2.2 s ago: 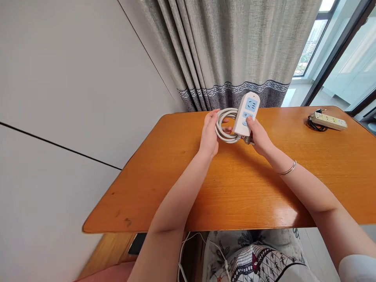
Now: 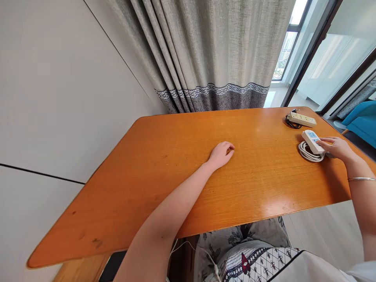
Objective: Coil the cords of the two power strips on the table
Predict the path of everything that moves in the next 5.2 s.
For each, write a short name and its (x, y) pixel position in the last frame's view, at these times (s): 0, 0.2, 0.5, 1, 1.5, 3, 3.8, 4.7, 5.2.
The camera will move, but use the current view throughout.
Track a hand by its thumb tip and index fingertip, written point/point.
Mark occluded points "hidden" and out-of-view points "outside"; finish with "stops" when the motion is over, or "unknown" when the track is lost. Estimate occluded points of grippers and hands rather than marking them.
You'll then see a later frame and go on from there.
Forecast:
right hand: (316, 141)/(317, 142) (316, 140)/(316, 139) (320, 138)/(320, 136) (282, 142)/(281, 133) (231, 171)/(227, 154) (233, 172)/(228, 154) (233, 172)/(228, 155) (234, 172)/(229, 156) (272, 137)/(276, 129)

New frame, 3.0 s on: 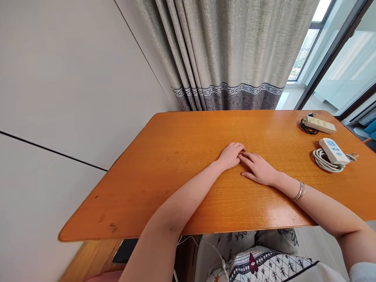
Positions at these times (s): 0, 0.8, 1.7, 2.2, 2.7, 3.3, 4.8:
white power strip with blue sockets and white cord: (334, 151) (334, 151) (334, 151) (334, 151) (330, 150) (278, 132) (280, 132)
left hand: (238, 155)/(245, 152) (239, 155)/(245, 152) (239, 156)/(245, 153) (242, 154)/(246, 153) (242, 154)/(245, 153) (235, 139)/(235, 133) (170, 122)/(157, 116)
right hand: (241, 174)/(238, 156) (241, 174)/(237, 156) (242, 175)/(238, 157) (284, 141)/(290, 134) (318, 149)/(337, 145) (275, 141)/(284, 129) (281, 135)/(282, 133)

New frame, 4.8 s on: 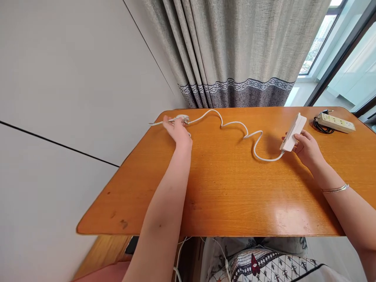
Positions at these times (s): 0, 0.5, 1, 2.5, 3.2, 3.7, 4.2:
white power strip with blue sockets and white cord: (294, 132) (302, 130) (317, 127) (344, 127) (359, 136) (367, 145) (367, 150)
right hand: (292, 135)/(294, 132) (300, 131)/(302, 130) (315, 128)/(315, 127) (350, 126)/(342, 125) unknown

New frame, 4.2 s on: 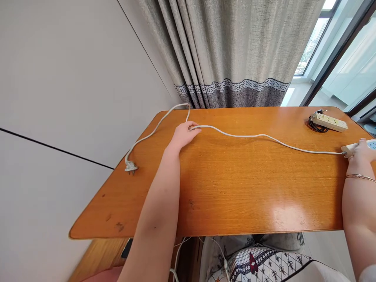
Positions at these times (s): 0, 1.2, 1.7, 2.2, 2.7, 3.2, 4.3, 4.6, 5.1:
cream power strip with black cord: (330, 122) (330, 122) (330, 122) (330, 122) (330, 122) (330, 122) (294, 129) (262, 135) (259, 133)
left hand: (200, 130)/(199, 131) (241, 156)/(248, 157) (174, 113)/(169, 108) (176, 125)/(163, 110) (237, 156)/(239, 144) (220, 155)/(226, 158) (249, 149)/(249, 137) (248, 147)/(248, 140) (242, 146)/(243, 145)
right hand: (357, 144)/outside (257, 165)/(253, 162) (299, 139)/(290, 142) (253, 172)/(249, 158) (254, 171)/(245, 165) (281, 139)/(280, 135) (272, 129)/(274, 129) (251, 139)/(243, 142) (264, 138)/(261, 128)

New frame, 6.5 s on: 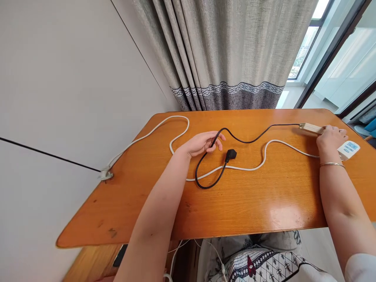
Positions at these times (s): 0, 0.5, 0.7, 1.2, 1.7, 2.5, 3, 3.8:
cream power strip with black cord: (316, 130) (319, 137) (319, 136) (319, 136) (342, 138) stops
left hand: (220, 133)/(222, 141) (234, 141)/(237, 145) (240, 146)/(244, 149) (244, 154)/(246, 154) (242, 154)/(247, 151) (203, 122)/(203, 118) unknown

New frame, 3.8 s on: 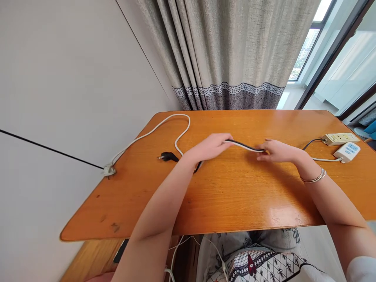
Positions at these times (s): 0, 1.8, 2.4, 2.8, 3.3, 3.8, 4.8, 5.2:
white power strip with blue sockets and white cord: (347, 152) (252, 173) (240, 170) (230, 155) (234, 159) (244, 160) (242, 163) (239, 161)
cream power strip with black cord: (342, 139) (254, 151) (240, 152) (231, 144) (229, 140) (244, 134) (241, 136) (239, 137)
left hand: (234, 144)/(232, 148) (247, 150)/(241, 158) (214, 136)/(213, 142) (200, 129)/(200, 135) (221, 133)/(220, 135) (242, 129)/(245, 138) (243, 138)/(239, 143) (238, 138)/(234, 141)
right hand: (257, 160)/(262, 160) outside (275, 119)/(280, 119) (271, 156)/(272, 155) (270, 153)/(269, 156) (251, 87)/(251, 102) (243, 137)/(234, 111) (243, 128)/(236, 109)

